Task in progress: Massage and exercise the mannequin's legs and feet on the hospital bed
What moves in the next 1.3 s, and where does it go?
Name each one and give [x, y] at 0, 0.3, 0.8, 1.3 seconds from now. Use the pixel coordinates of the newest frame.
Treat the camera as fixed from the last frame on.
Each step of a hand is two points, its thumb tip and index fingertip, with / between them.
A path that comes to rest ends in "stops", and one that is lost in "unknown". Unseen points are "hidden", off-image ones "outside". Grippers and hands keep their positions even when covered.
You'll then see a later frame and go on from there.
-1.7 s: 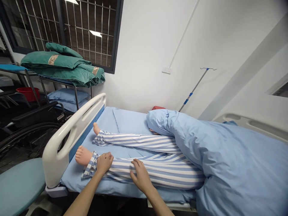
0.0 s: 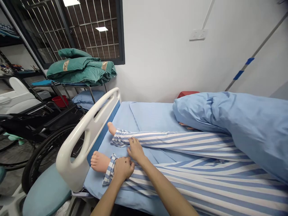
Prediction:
right hand: [130, 147]/[128, 139] [124, 139]/[124, 129] [120, 141]/[121, 134] [119, 146]/[120, 138]

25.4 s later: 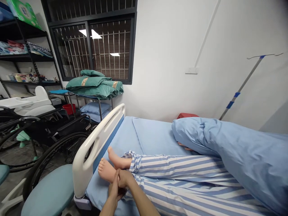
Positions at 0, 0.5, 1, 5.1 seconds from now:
mannequin's left leg in striped pajamas: [167, 197] [169, 199] [169, 200] [158, 190]
right hand: [120, 183]/[118, 177] [119, 186]/[117, 174] [122, 171]/[120, 165] [118, 169]/[120, 160]

